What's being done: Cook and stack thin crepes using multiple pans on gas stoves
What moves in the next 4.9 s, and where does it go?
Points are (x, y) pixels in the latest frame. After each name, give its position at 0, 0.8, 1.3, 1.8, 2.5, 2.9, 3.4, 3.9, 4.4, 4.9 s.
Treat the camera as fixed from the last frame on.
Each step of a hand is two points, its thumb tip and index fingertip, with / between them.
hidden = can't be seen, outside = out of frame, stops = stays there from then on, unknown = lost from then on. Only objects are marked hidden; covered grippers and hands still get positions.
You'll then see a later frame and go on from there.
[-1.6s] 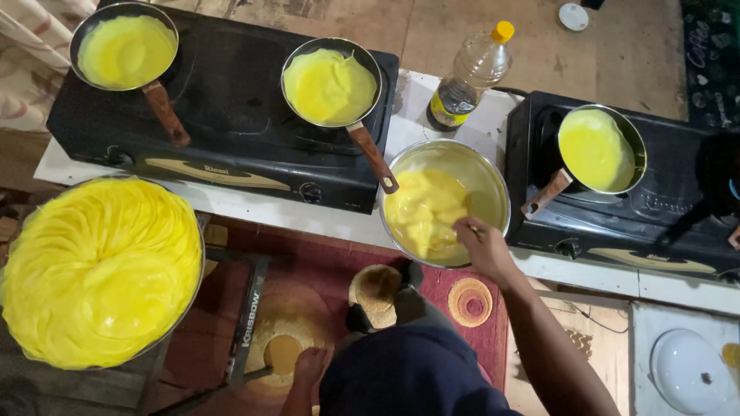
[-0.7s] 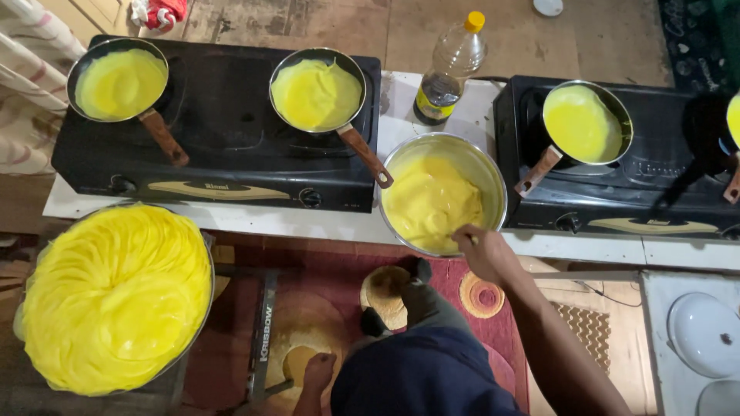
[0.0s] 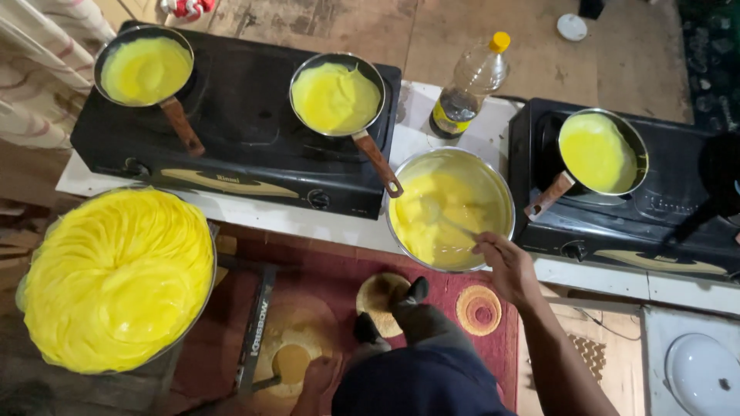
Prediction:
black frying pan with wooden handle: (338, 96) (338, 96) (338, 96) (336, 104) (250, 217) (159, 272) (145, 277) (170, 259) (161, 259) (161, 261)
thin yellow crepe: (335, 98) (335, 98) (335, 98) (334, 107) (248, 229) (169, 280) (152, 291) (161, 288) (155, 282) (163, 284)
left hand: (344, 353)/(339, 363) (352, 328)/(349, 334) (299, 327)/(300, 332) (289, 337)/(294, 340) (197, 280)/(204, 278) (113, 320)/(131, 319) (109, 329)/(116, 327) (112, 333)/(118, 333) (174, 352)/(181, 353) (106, 294)/(105, 284)
right hand: (483, 247)/(476, 245) (494, 269)/(486, 255) (399, 166)/(407, 144) (374, 174)/(370, 184) (322, 261)/(330, 267) (204, 324)/(204, 292) (202, 329)/(206, 335) (221, 320)/(229, 323) (212, 321)/(222, 325) (210, 324)/(222, 327)

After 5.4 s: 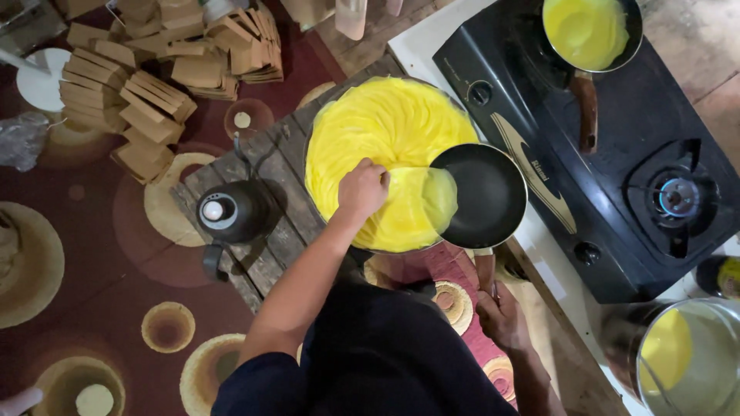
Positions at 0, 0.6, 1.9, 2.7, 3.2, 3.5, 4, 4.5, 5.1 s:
black frying pan with wooden handle: (475, 196) (478, 192) (588, 182) (726, 278) outside outside outside outside outside
metal ladle: (656, 380) (656, 380) (656, 380) (663, 375) (712, 379) outside outside outside outside
thin yellow crepe: (410, 207) (410, 206) (392, 195) stops
left hand: (388, 174)/(385, 180) (393, 176)/(389, 168) (538, 305)/(540, 297) (642, 339)/(630, 344) (653, 304)/(638, 310) (656, 325)/(635, 327) (661, 370)/(649, 378) (659, 368)/(643, 369) (718, 324)/(693, 330)
right hand: (478, 293)/(481, 301) (490, 288)/(490, 293) (525, 323)/(525, 285) (684, 401)/(675, 387) outside outside outside outside outside

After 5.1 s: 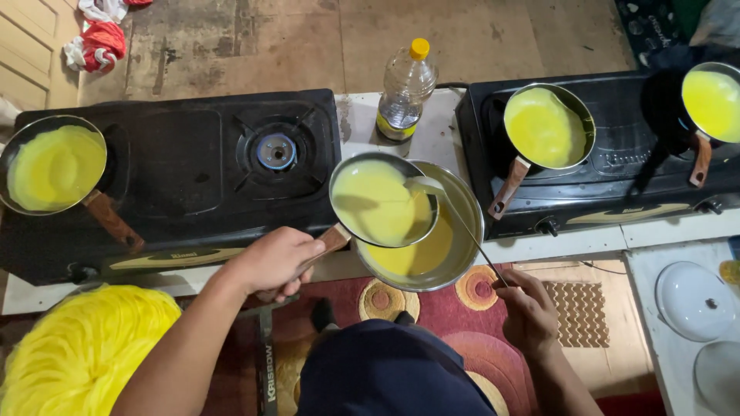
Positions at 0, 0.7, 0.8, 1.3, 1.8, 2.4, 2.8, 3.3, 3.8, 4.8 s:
black frying pan with wooden handle: (384, 201) (404, 204) (400, 200) (371, 213) (383, 178) (275, 151) (279, 141) (271, 141) stops
metal ladle: (462, 225) (461, 233) (457, 234) (456, 243) (527, 216) (451, 241) (449, 267) (437, 233) (439, 246) hidden
left hand: (322, 244)/(307, 274) (317, 275)/(312, 274) (314, 254)/(302, 257) (279, 229)/(265, 238) (346, 275)/(336, 257) (322, 219)/(326, 226) (341, 206)/(336, 210) (316, 233)/(316, 227) (330, 339)/(325, 340) (269, 413)/outside
right hand: (508, 293)/(499, 289) (511, 302)/(499, 301) (505, 302)/(493, 300) (512, 321)/(496, 313) (576, 290)/(579, 286) (498, 285)/(485, 278) (485, 284)/(480, 271) (464, 259)/(461, 242) (458, 267)/(452, 257) (202, 250)/(201, 253)

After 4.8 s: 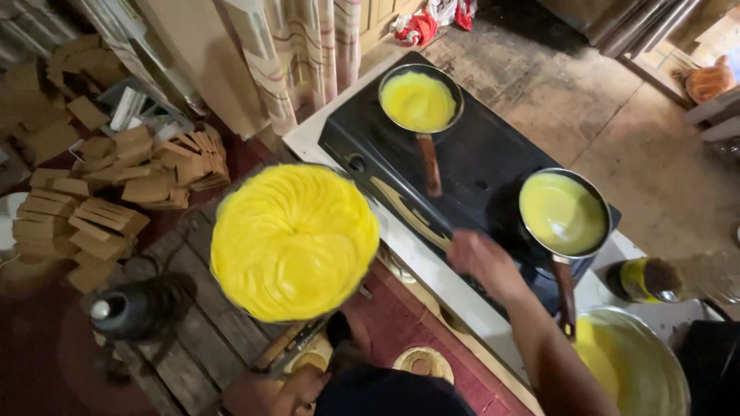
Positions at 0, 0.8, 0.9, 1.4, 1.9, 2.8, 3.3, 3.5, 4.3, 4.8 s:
black frying pan with wooden handle: (421, 99) (369, 166) (356, 189) (348, 236) (344, 249) (343, 247) (357, 235) (361, 229) (377, 214) (408, 214)
thin yellow crepe: (417, 102) (358, 169) (340, 197) (328, 246) (323, 261) (315, 266) (321, 263) (320, 264) (324, 260) (327, 258)
left hand: (332, 370)/(323, 391) (284, 289)/(281, 285) (285, 281)/(284, 279) (304, 278)/(303, 280) (290, 292)/(289, 292) (297, 292)/(295, 289) (343, 288)/(338, 293) (338, 300)/(338, 300) (323, 264)/(324, 260) (331, 250)/(335, 251)
right hand: (474, 239)/(455, 235) (422, 237)/(420, 241) (416, 256)/(412, 260) (413, 302)/(420, 306) (410, 317)/(407, 309) (409, 310)/(415, 307) (428, 297)/(423, 285) (431, 291)/(427, 280) (436, 284)/(441, 268) (444, 306)/(448, 295)

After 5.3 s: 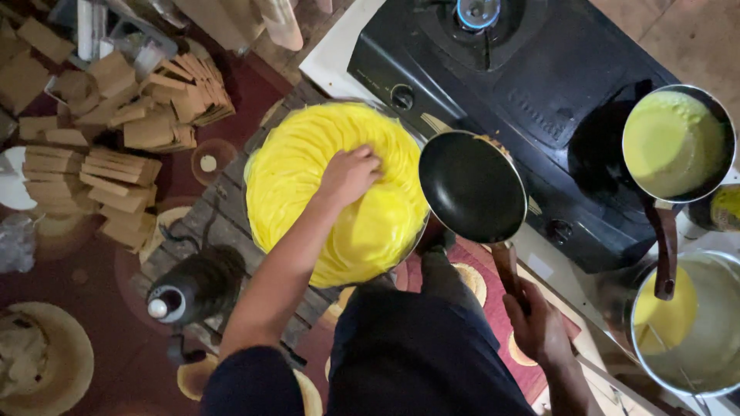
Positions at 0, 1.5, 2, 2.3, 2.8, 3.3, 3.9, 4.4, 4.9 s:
black frying pan with wooden handle: (473, 187) (662, 273) (680, 252) (689, 241) outside outside outside outside outside
metal ladle: (664, 350) (664, 350) (660, 326) (688, 329) outside outside outside outside outside
left hand: (381, 176)/(375, 172) (580, 377)/(570, 385) (581, 350)/(565, 360) (581, 326)/(565, 336) (655, 351)/(628, 336) (694, 392)/(687, 405) (723, 372)/(702, 358) outside (678, 362)/(662, 349)
right hand: (508, 298)/(512, 286) outside (692, 368)/(686, 356) outside/(730, 380) outside outside outside outside outside

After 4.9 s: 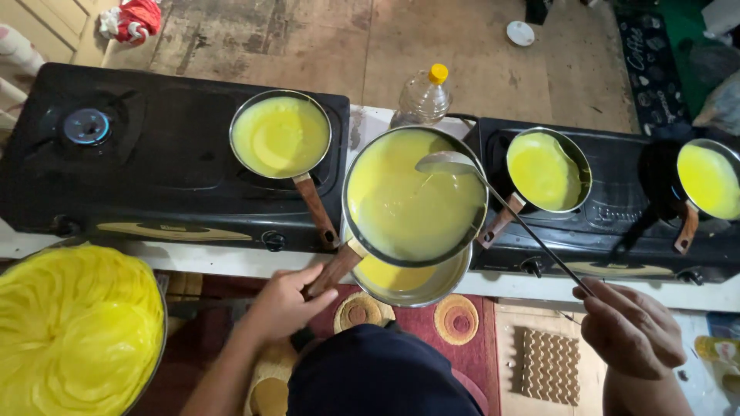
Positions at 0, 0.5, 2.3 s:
black frying pan with wooden handle: (416, 196) (386, 172) (57, 110)
metal ladle: (515, 216) (480, 224) hidden
left hand: (332, 293)/(330, 289) (289, 192)/(283, 212) (115, 182)/(119, 187)
right hand: (584, 308)/(586, 303) (541, 305)/(543, 305) unknown

